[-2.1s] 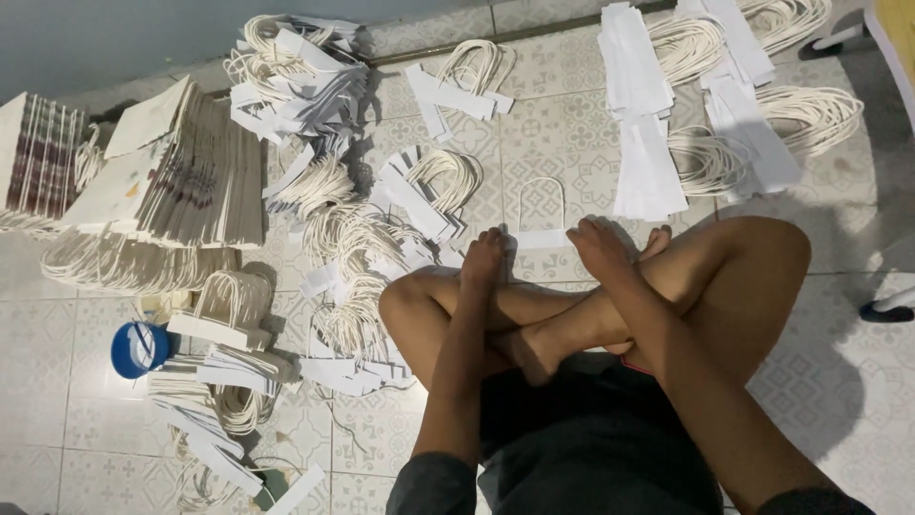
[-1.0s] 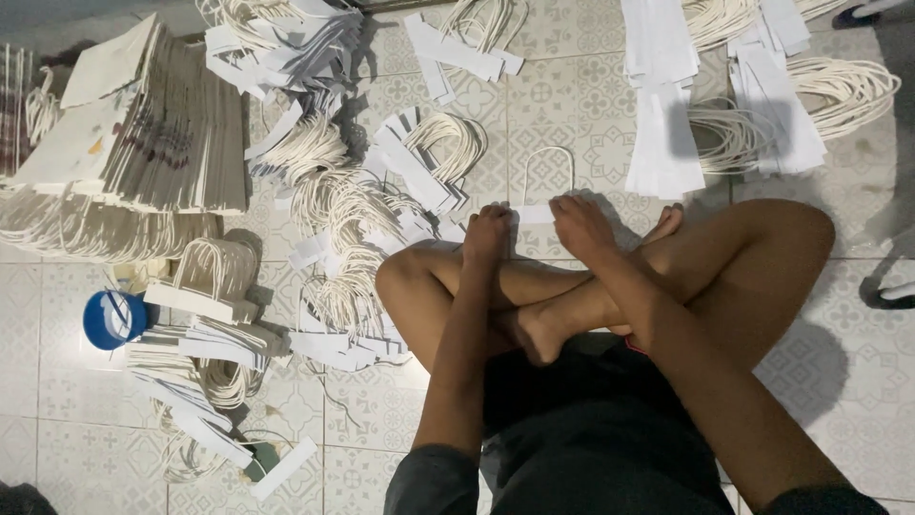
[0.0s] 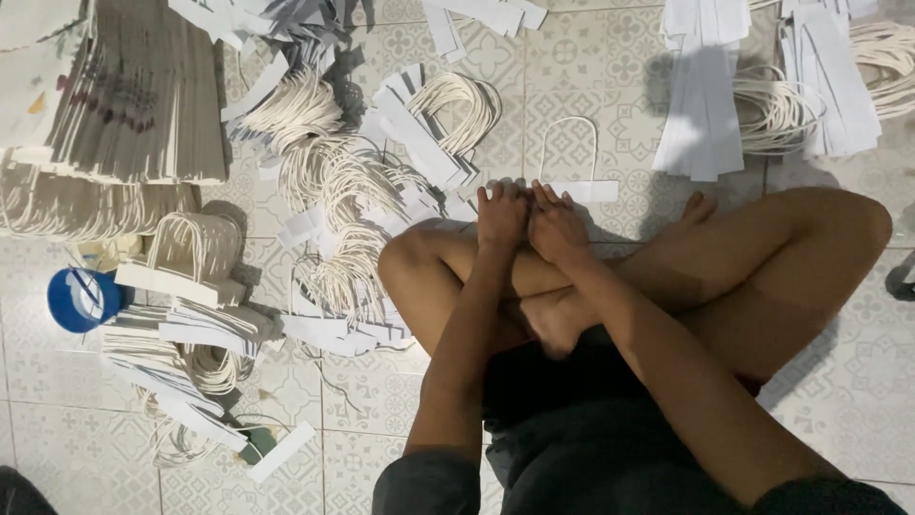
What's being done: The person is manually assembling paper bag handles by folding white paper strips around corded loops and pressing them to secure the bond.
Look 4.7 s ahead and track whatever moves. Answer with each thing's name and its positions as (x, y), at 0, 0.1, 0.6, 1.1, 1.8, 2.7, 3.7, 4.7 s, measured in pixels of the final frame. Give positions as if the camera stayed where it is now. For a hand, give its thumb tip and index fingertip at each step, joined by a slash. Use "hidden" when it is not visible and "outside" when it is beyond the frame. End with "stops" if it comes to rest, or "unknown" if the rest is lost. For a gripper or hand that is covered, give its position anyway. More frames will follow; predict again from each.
left hand: (518, 207)/(519, 198) (520, 209)/(519, 194) (514, 207)/(516, 189) (512, 202)/(516, 190) (511, 204)/(515, 191) (521, 202)/(517, 176) stops
right hand: (531, 218)/(534, 198) (533, 215)/(535, 194) (569, 211)/(569, 187) (587, 207)/(592, 184) (585, 208)/(591, 184) (565, 193)/(567, 167) (537, 199)/(534, 168) (598, 203)/(603, 177)

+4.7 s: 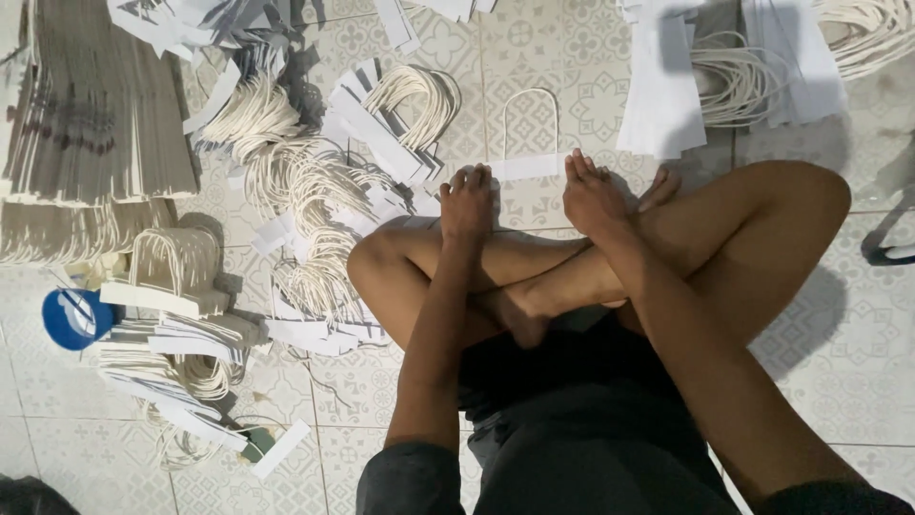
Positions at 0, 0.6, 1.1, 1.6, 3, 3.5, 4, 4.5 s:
white paper strip handle with cord loop: (529, 157) (531, 155) (530, 153) (531, 138) (526, 142) stops
left hand: (489, 194)/(487, 169) (482, 195)/(490, 167) (490, 193)/(489, 167) (489, 174)/(483, 156) (488, 183)/(485, 159) stops
right hand: (567, 186)/(570, 158) (569, 183)/(572, 155) (559, 182)/(569, 154) (522, 178)/(499, 149) (577, 168)/(568, 146) (572, 167)/(567, 144) stops

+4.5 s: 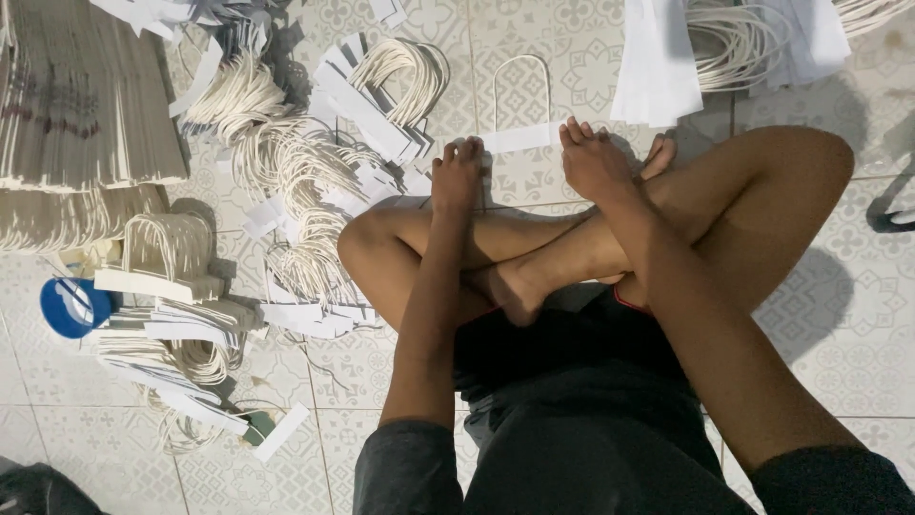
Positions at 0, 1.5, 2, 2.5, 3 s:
white paper strip handle with cord loop: (520, 127) (521, 128) (534, 110) outside outside
left hand: (480, 172)/(480, 144) (490, 157)/(485, 133) (489, 130)/(492, 103) outside outside
right hand: (565, 154)/(563, 130) (560, 135)/(561, 124) (569, 123)/(576, 118) (756, 27)/(796, 8) (866, 30)/(898, 23)

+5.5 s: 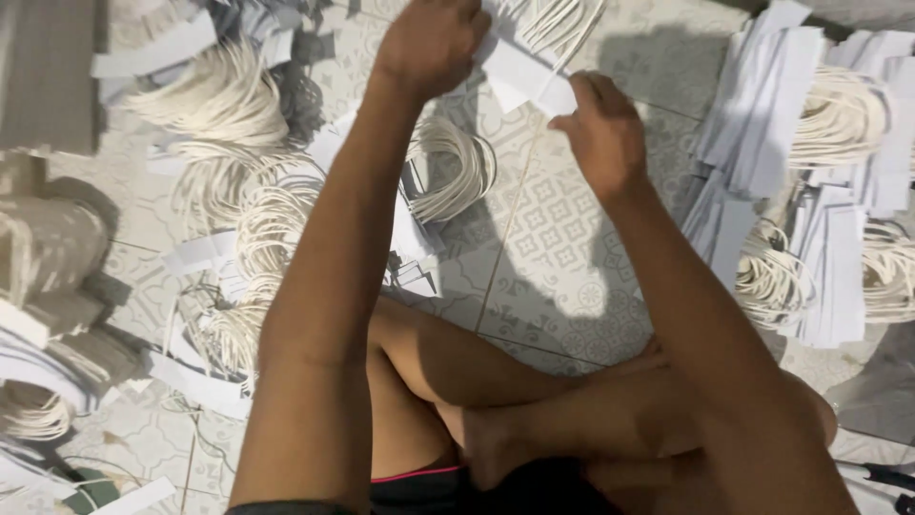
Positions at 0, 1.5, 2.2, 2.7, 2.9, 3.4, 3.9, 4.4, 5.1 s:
white paper strip handle with cord loop: (532, 66) (549, 300) (558, 298) (559, 292) stops
left hand: (469, 44)/(476, 25) (490, 319)/(499, 305) (494, 312)/(502, 309) (505, 314)/(508, 302) (505, 315)/(506, 303) (502, 318)/(505, 309) (509, 312)/(507, 300) stops
right hand: (558, 122)/(568, 86) (587, 329)/(587, 307) (510, 344)/(516, 313) (513, 340)/(524, 313) (515, 332)/(523, 308) (551, 328)/(558, 304) (579, 327)/(586, 303) (575, 322)/(586, 297) (573, 322)/(585, 298)

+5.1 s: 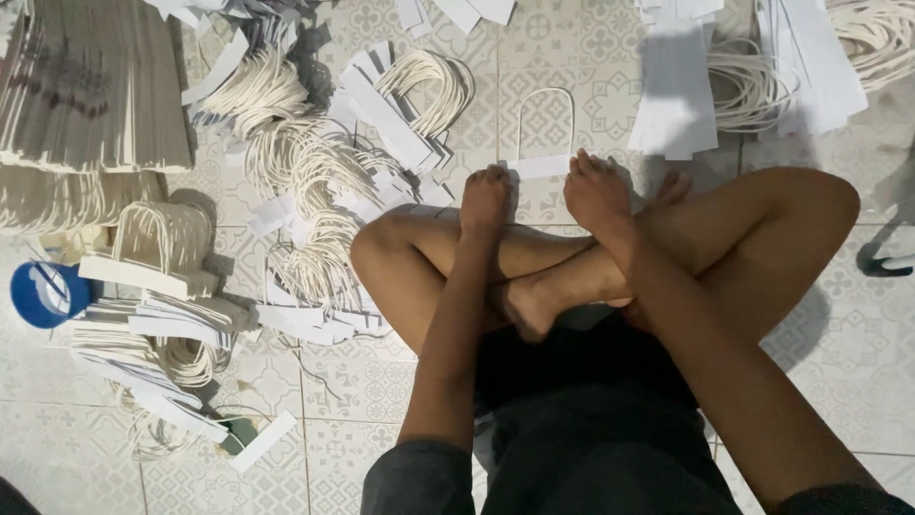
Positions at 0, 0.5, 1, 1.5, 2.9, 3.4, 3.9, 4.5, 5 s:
white paper strip handle with cord loop: (542, 157) (546, 149) (548, 150) (550, 146) stops
left hand: (511, 187)/(505, 177) (509, 187)/(510, 173) (506, 181)/(507, 167) (508, 180)/(512, 165) (512, 184)/(513, 174) (512, 184)/(514, 165) stops
right hand: (565, 178)/(573, 157) (516, 191)/(511, 160) (517, 184)/(512, 161) (566, 173)/(566, 154) (581, 176)/(586, 155) (538, 174)/(543, 157) (517, 182)/(513, 156) (574, 173)/(572, 149) (592, 179)/(592, 157)

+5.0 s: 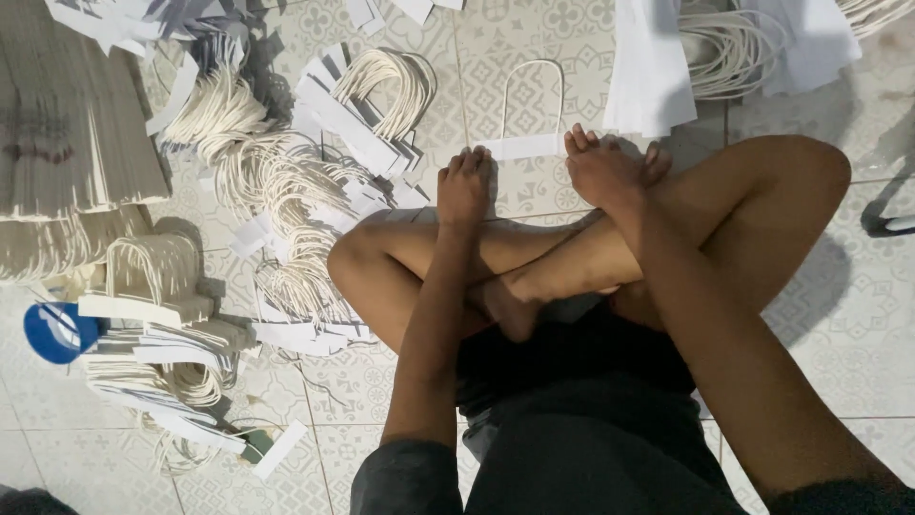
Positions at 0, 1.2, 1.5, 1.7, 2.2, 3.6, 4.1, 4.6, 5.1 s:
white paper strip handle with cord loop: (529, 136) (523, 150) (520, 153) (524, 153) (516, 150) (517, 141) (514, 142) (511, 155) (510, 167)
left hand: (483, 177)/(489, 155) (547, 186)/(547, 155) (556, 197)/(545, 160) (557, 203)/(545, 161) (559, 200)/(541, 154) (556, 188)/(533, 145) (559, 195)/(537, 149) (555, 205)/(536, 162) (550, 218)/(534, 175)
right hand: (571, 161)/(570, 137) (558, 174)/(558, 147) (550, 179)/(552, 147) (548, 171)/(551, 143) (544, 153)/(540, 127) (513, 86)/(510, 59) (518, 106)/(523, 74) (537, 174)/(538, 146) (534, 187)/(536, 158)

